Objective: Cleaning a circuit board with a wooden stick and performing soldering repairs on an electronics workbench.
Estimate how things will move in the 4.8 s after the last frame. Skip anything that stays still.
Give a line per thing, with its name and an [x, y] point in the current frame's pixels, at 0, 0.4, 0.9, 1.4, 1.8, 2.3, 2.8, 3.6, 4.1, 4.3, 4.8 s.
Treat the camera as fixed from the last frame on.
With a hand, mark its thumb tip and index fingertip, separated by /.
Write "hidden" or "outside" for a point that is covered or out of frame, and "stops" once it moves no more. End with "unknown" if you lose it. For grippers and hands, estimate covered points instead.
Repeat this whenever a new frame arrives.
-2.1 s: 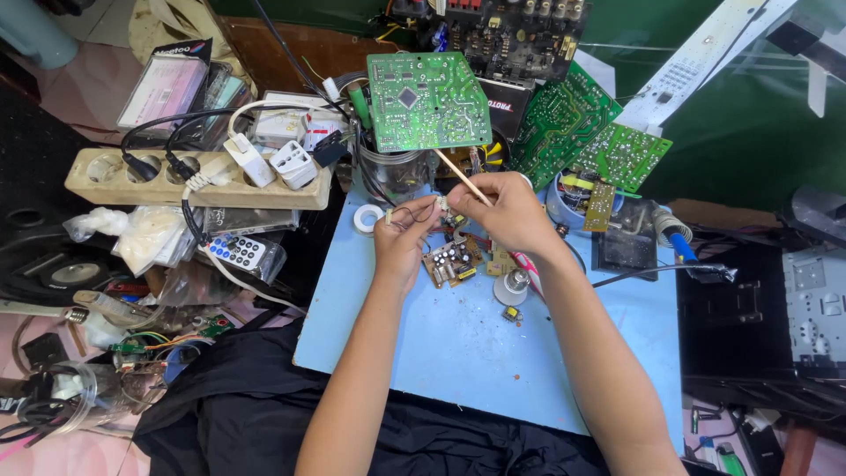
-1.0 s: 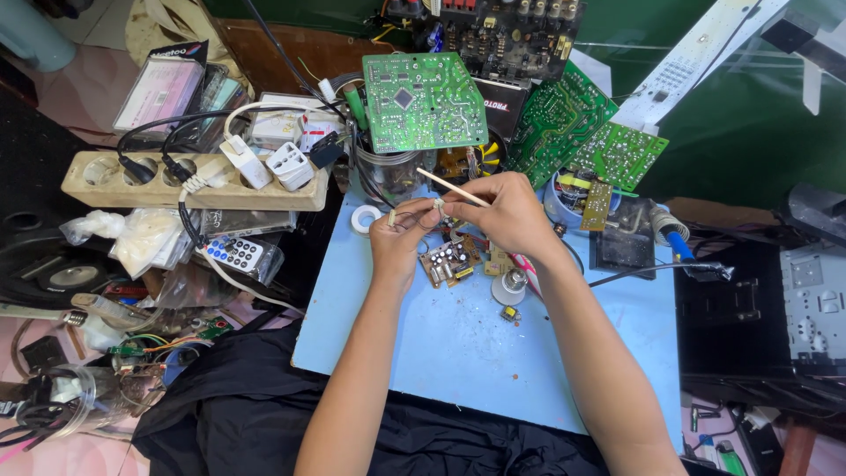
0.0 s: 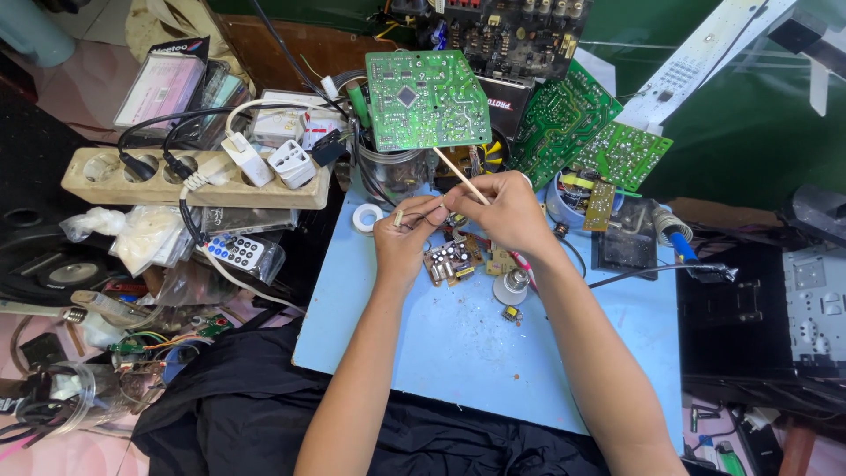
thin wooden stick brush: [472, 188] [472, 188] [472, 185] [469, 191] [472, 189] [478, 186] [479, 185] [489, 184] stops
left hand: [447, 211]/[438, 198] [449, 211]/[439, 196] [456, 214]/[443, 199] [452, 215]/[437, 203] [453, 213]/[439, 199] [458, 218]/[443, 198] [462, 221]/[447, 199] stops

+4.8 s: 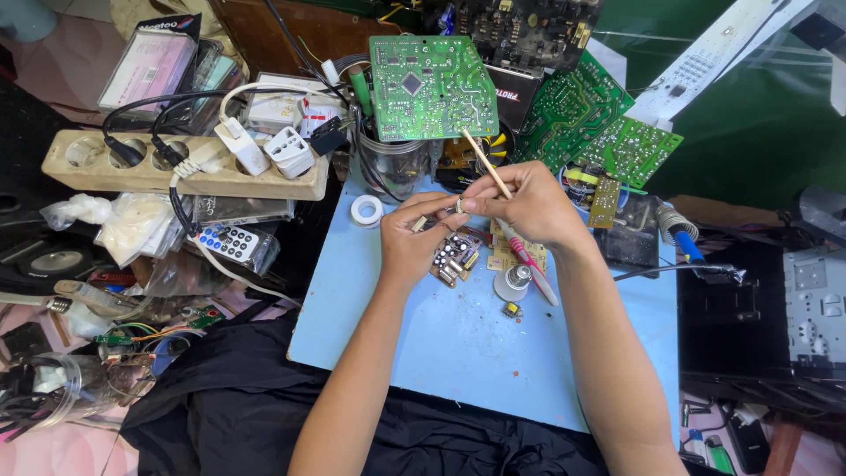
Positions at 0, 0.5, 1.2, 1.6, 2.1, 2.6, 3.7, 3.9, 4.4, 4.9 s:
thin wooden stick brush: [496, 177] [505, 173] [494, 177] [496, 178] [495, 175] [491, 175] [493, 170] [503, 164] [513, 152] [519, 145]
left hand: [470, 219]/[455, 195] [463, 215]/[453, 194] [459, 214]/[448, 192] [454, 207]/[444, 191] [457, 207]/[450, 190] [445, 200]/[444, 188] [442, 199]/[439, 182] [484, 231]/[467, 200] stops
right hand: [462, 208]/[463, 194] [458, 209]/[462, 200] [463, 207]/[462, 207] [465, 207]/[463, 203] [458, 207]/[458, 199] [459, 193]/[460, 190] [476, 203]/[471, 182] [484, 199]/[480, 178] [491, 181]/[492, 169] [498, 170]/[500, 160]

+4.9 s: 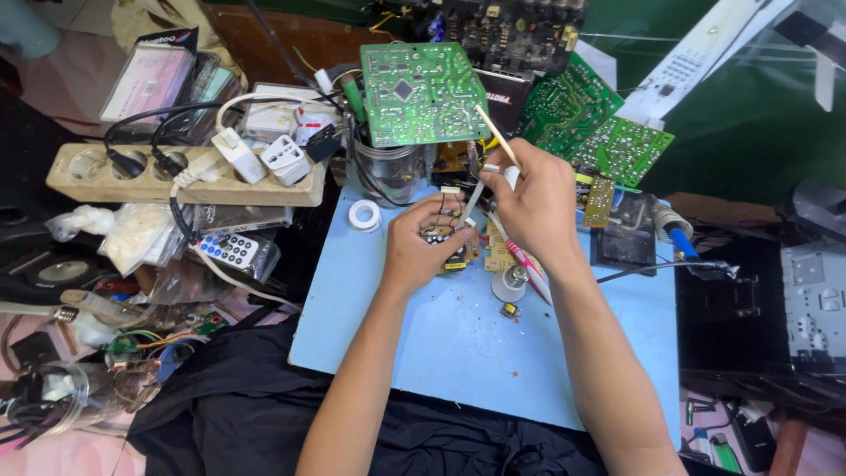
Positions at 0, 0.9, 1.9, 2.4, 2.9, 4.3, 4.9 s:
thin wooden stick brush: [506, 148] [486, 167] [485, 179] [492, 178] [482, 197] [493, 176] [510, 160]
left hand: [472, 232]/[460, 207] [469, 229]/[459, 216] [460, 228]/[463, 218] [457, 228]/[455, 215] [456, 228]/[455, 216] [452, 212]/[432, 179] [445, 209]/[435, 186]
right hand: [487, 173]/[488, 163] [462, 195]/[461, 179] [471, 211]/[461, 205] [474, 206]/[468, 199] [474, 232]/[465, 228] [484, 194]/[475, 192] [500, 161]/[495, 164]

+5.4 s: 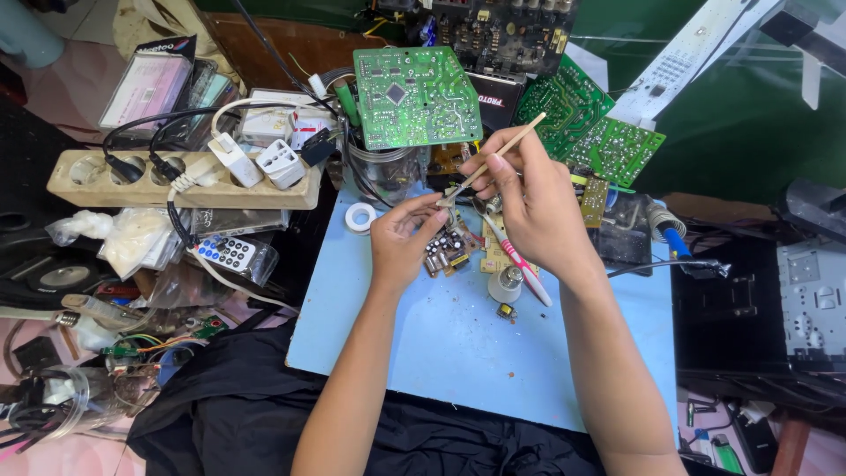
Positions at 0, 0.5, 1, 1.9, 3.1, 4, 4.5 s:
left hand: [448, 214]/[440, 194] [436, 206]/[433, 198] [430, 206]/[430, 205] [439, 208]/[433, 203] [456, 219]/[426, 184] [442, 213]/[417, 188] [425, 203]/[406, 192]
right hand: [494, 155]/[484, 153] [484, 161]/[475, 160] [482, 165]/[473, 161] [490, 157]/[479, 153] [478, 158]/[476, 143] [486, 163]/[491, 147] [469, 184]/[465, 166]

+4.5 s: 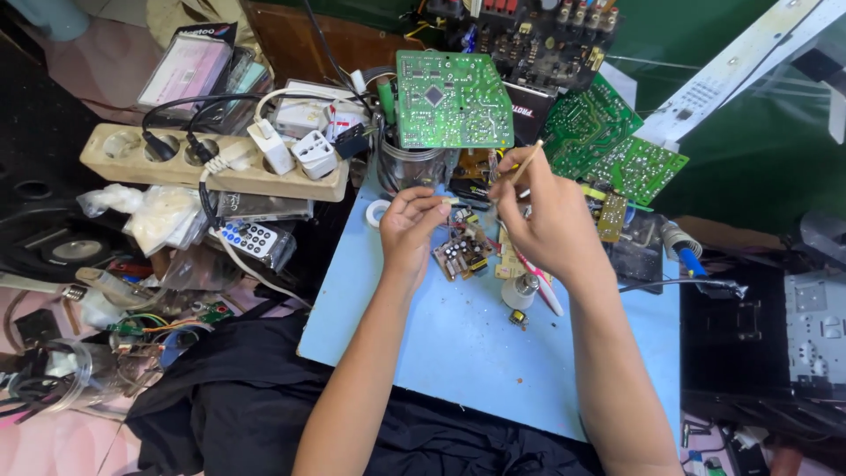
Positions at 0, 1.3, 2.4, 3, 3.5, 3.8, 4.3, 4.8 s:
thin wooden stick brush: [521, 169] [481, 219] [463, 231] [486, 219] [485, 219] [473, 227] [473, 228] [465, 225]
left hand: [451, 204]/[432, 193] [465, 219]/[452, 196] [465, 230]/[452, 194] [467, 224]/[449, 196] [466, 224]/[450, 194] [462, 226]/[449, 194] stops
right hand: [504, 188]/[502, 170] [478, 229]/[468, 223] [466, 241]/[459, 242] [484, 229]/[480, 232] [484, 232]/[477, 234] [476, 241]/[470, 244] [471, 241]/[470, 250] [465, 236]/[460, 243]

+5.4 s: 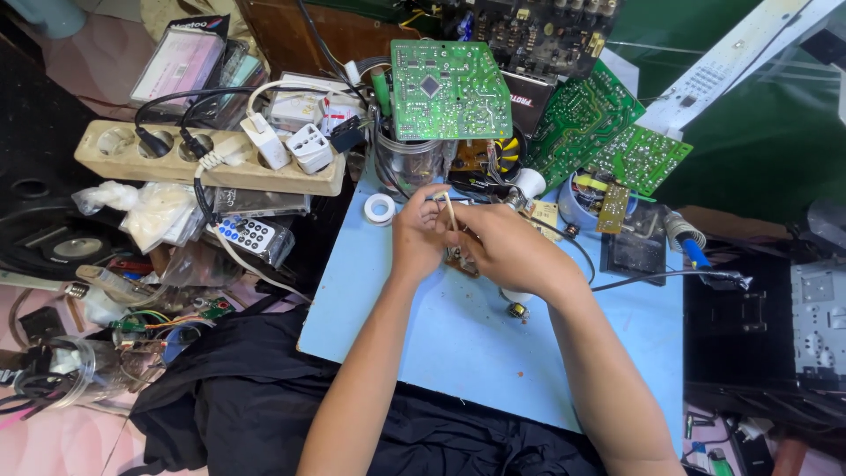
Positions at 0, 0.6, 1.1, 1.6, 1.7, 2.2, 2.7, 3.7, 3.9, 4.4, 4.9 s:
thin wooden stick brush: [453, 219] [467, 200] [499, 217] [502, 207] [507, 199] [520, 200] [513, 201] [506, 203] [511, 200] [511, 200] [542, 194]
small brown circuit board with wires: [460, 258] [462, 257] [455, 248] [466, 230] [476, 221] [483, 214] [480, 214] [474, 211] [478, 208] [483, 206] [484, 210]
left hand: [472, 233]/[449, 190] [467, 218]/[450, 191] [462, 206]/[440, 182] [431, 205]/[439, 172] [462, 218]/[453, 178] [489, 242]/[471, 181] [481, 233]/[465, 181] [474, 231]/[460, 179] [474, 228]/[464, 176] [469, 215]/[458, 198] [476, 221]/[462, 197]
right hand: [449, 234]/[453, 243] [461, 221]/[466, 226] [465, 250]/[484, 229] [470, 220]/[497, 241] [479, 210]/[505, 235] [488, 196]/[508, 230] [491, 200]/[508, 230] [484, 201]/[500, 228] [494, 196]/[508, 223] [491, 191]/[505, 215] [536, 208]/[530, 215]

